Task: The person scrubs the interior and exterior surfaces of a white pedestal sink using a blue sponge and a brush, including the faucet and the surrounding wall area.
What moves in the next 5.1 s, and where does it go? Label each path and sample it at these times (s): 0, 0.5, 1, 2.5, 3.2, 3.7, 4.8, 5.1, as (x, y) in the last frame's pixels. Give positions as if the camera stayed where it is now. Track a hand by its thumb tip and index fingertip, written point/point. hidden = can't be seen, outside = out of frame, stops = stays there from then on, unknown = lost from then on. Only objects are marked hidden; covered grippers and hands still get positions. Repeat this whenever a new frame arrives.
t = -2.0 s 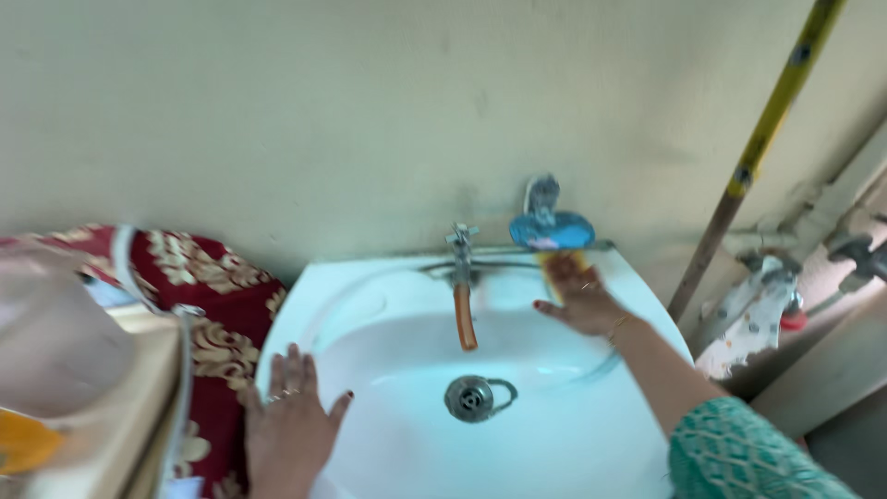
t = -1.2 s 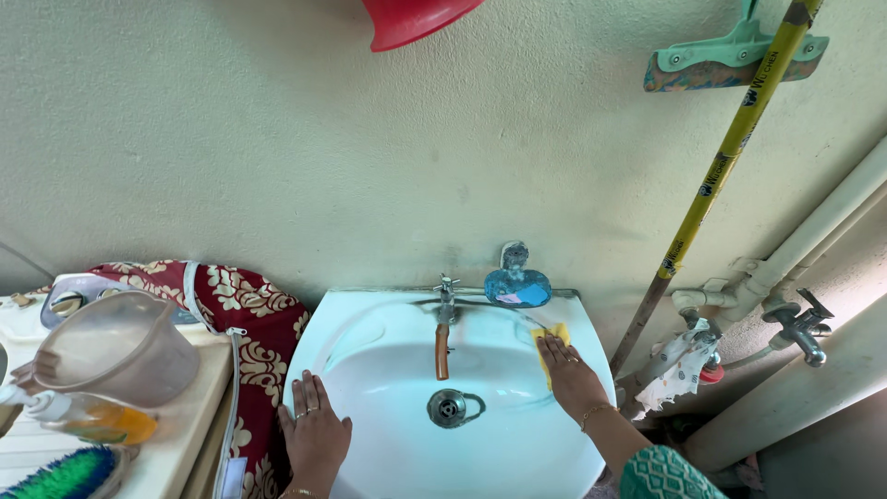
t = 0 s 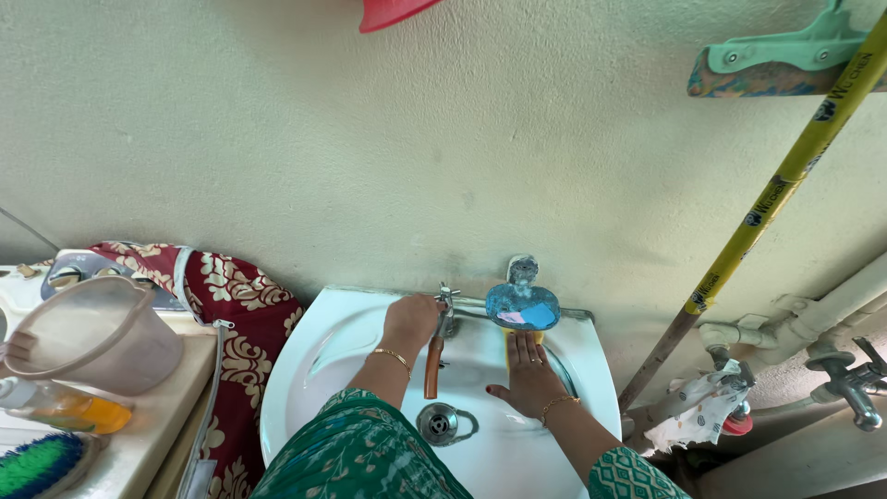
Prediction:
yellow cleaning cloth: (524, 341) (511, 337) (510, 338) (425, 452) (438, 443) (432, 440) (442, 460) (429, 445)
left hand: (441, 306)/(429, 316) (433, 297)/(447, 272) (453, 292)/(450, 293) (359, 460)/(356, 459) (357, 459)/(353, 466) (358, 460)/(353, 467) (358, 457)/(355, 457) (356, 454)/(352, 458)
right hand: (487, 387)/(513, 334) (482, 389)/(504, 333) (486, 387)/(504, 333) (418, 403)/(422, 430) (438, 426)/(433, 421) (419, 427)/(426, 407) (431, 402)/(432, 426) (415, 416)/(422, 425)

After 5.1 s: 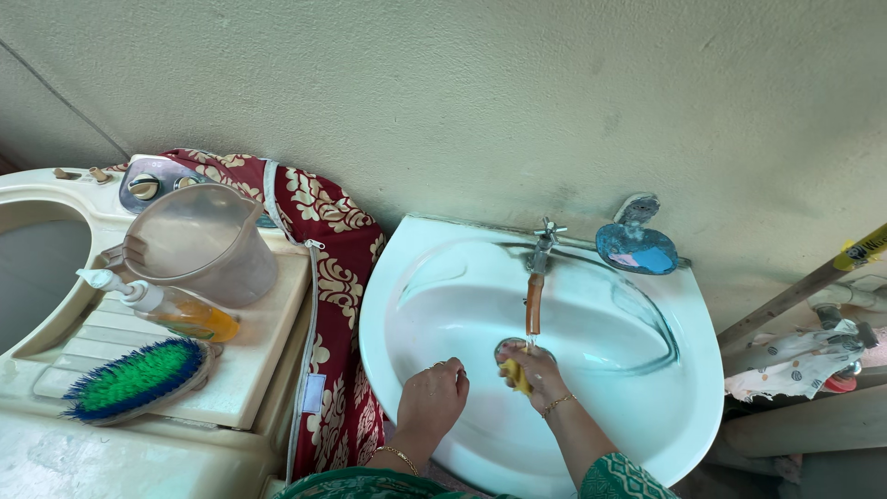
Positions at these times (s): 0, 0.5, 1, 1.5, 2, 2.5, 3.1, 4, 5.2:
yellow cleaning cloth: (516, 374) (563, 350) (611, 325) (633, 232) stops
green and blue scrub brush: (139, 380) (139, 380) (139, 380) (139, 380) (141, 377) (108, 383) (131, 401) (521, 382) (557, 379)
left hand: (460, 375)/(453, 378) (461, 373)/(454, 377) (462, 372)/(458, 373) (321, 357)/(290, 323) (219, 362)/(147, 335) (177, 379)/(145, 357) (150, 413)/(167, 349) (524, 352)/(507, 362) (508, 298)/(503, 311)
right hand: (507, 346)/(514, 355) (505, 350)/(518, 378) (603, 324)/(614, 300) (608, 316)/(607, 306) (486, 351)/(476, 347) (198, 352)/(183, 341) (233, 399)/(197, 352) (536, 351)/(524, 345) (531, 361)/(528, 371)

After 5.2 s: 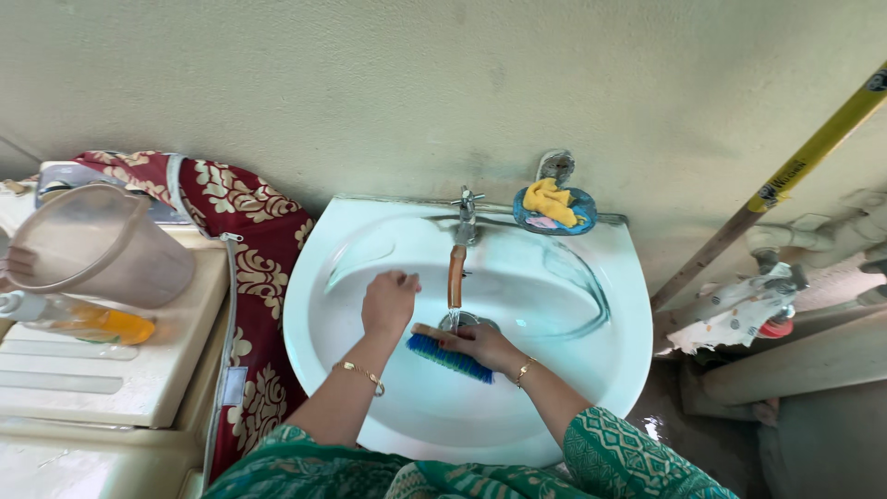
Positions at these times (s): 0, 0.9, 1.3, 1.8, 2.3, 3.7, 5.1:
green and blue scrub brush: (452, 353) (466, 355) (503, 375) (506, 356) (518, 362) (401, 379) (502, 337)
left hand: (414, 278)/(414, 292) (454, 210)/(458, 194) (395, 255)/(397, 208) (329, 341)/(300, 299) (324, 347)/(303, 300) (323, 353)/(318, 319) (323, 348)/(319, 316)
right hand: (444, 339)/(448, 350) (484, 326)/(459, 334) (481, 369)/(496, 345) (489, 367)/(516, 338) (500, 372)/(524, 356) (406, 401)/(412, 360) (502, 379)/(504, 332)

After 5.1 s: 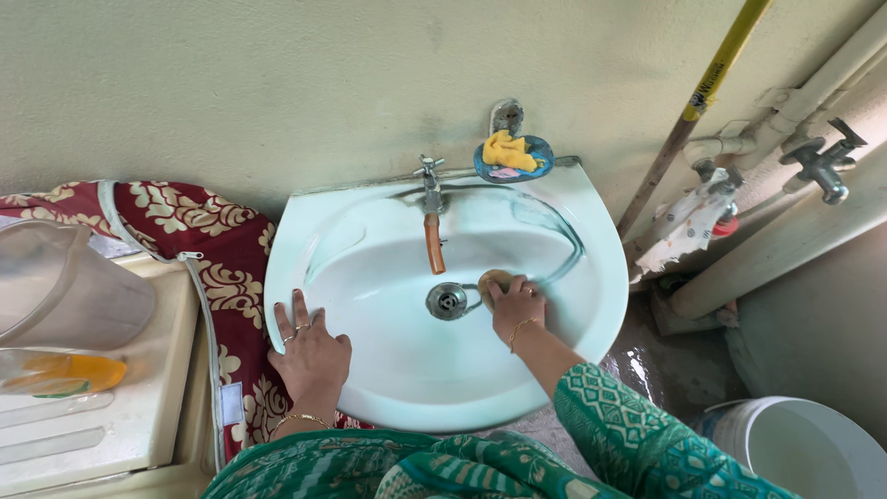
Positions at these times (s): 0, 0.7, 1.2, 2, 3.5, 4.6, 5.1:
green and blue scrub brush: (500, 290) (506, 337) (519, 344) hidden hidden hidden hidden
small blue soap piece: hidden hidden hidden (543, 339) hidden (547, 347) (571, 361)
left hand: (331, 341)/(317, 312) (492, 376)/(497, 332) (558, 399)/(567, 359) (553, 385)/(554, 352) (531, 357)/(530, 334) (543, 346)/(542, 338) (560, 354)/(559, 346)
right hand: (508, 331)/(499, 288) (504, 371)/(510, 339) (557, 419)/(572, 359) (585, 384)/(576, 349) (546, 358)/(546, 340) (551, 349)/(553, 342) (574, 360)/(574, 353)

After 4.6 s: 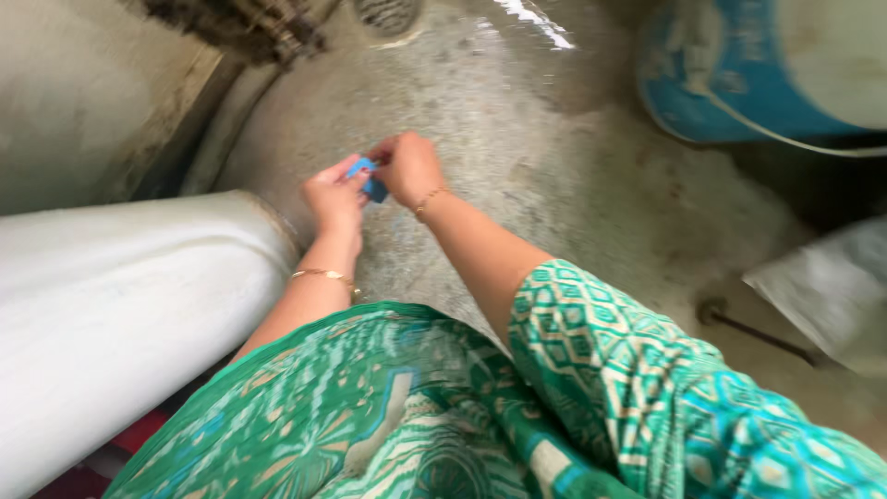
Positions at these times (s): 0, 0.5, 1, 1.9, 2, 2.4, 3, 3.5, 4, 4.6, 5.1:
small blue soap piece: (366, 177) (335, 243) hidden hidden hidden hidden hidden hidden hidden hidden hidden
left hand: (365, 178)/(358, 161) (319, 231)/(317, 204) unknown
right hand: (378, 174)/(374, 158) (348, 228)/(341, 205) (661, 461)/(622, 291) unknown

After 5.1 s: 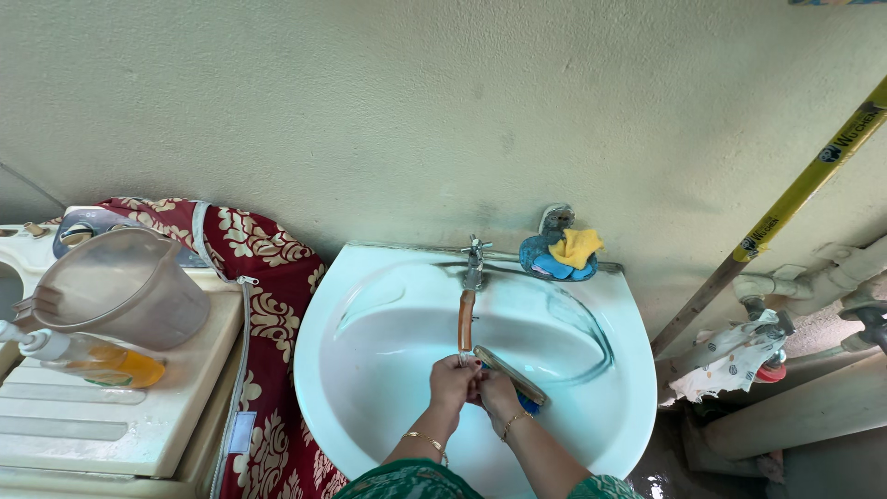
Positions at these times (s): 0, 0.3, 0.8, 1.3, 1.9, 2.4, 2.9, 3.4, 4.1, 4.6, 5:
green and blue scrub brush: (513, 381) (513, 381) (513, 381) (513, 381) (513, 381) (513, 381) (513, 381) (513, 381) (513, 381) (508, 371) (476, 369)
left hand: (478, 359)/(480, 367) (444, 373)/(448, 392) (484, 390)/(490, 390) (473, 351)/(476, 362) (450, 361)/(457, 364) (475, 368)/(488, 377) (484, 359)/(491, 365) (455, 363)/(470, 378) (486, 360)/(484, 365) (496, 372)/(493, 382) (465, 379)/(462, 387)
right hand: (474, 374)/(466, 383) (451, 377)/(457, 391) (487, 379)/(488, 373) (480, 379)/(475, 381) (458, 362)/(452, 356) (474, 363)/(472, 362) (489, 363)/(479, 359) (458, 362)/(457, 364) (471, 379)/(466, 374) (511, 371)/(522, 355) (462, 402)/(465, 366)

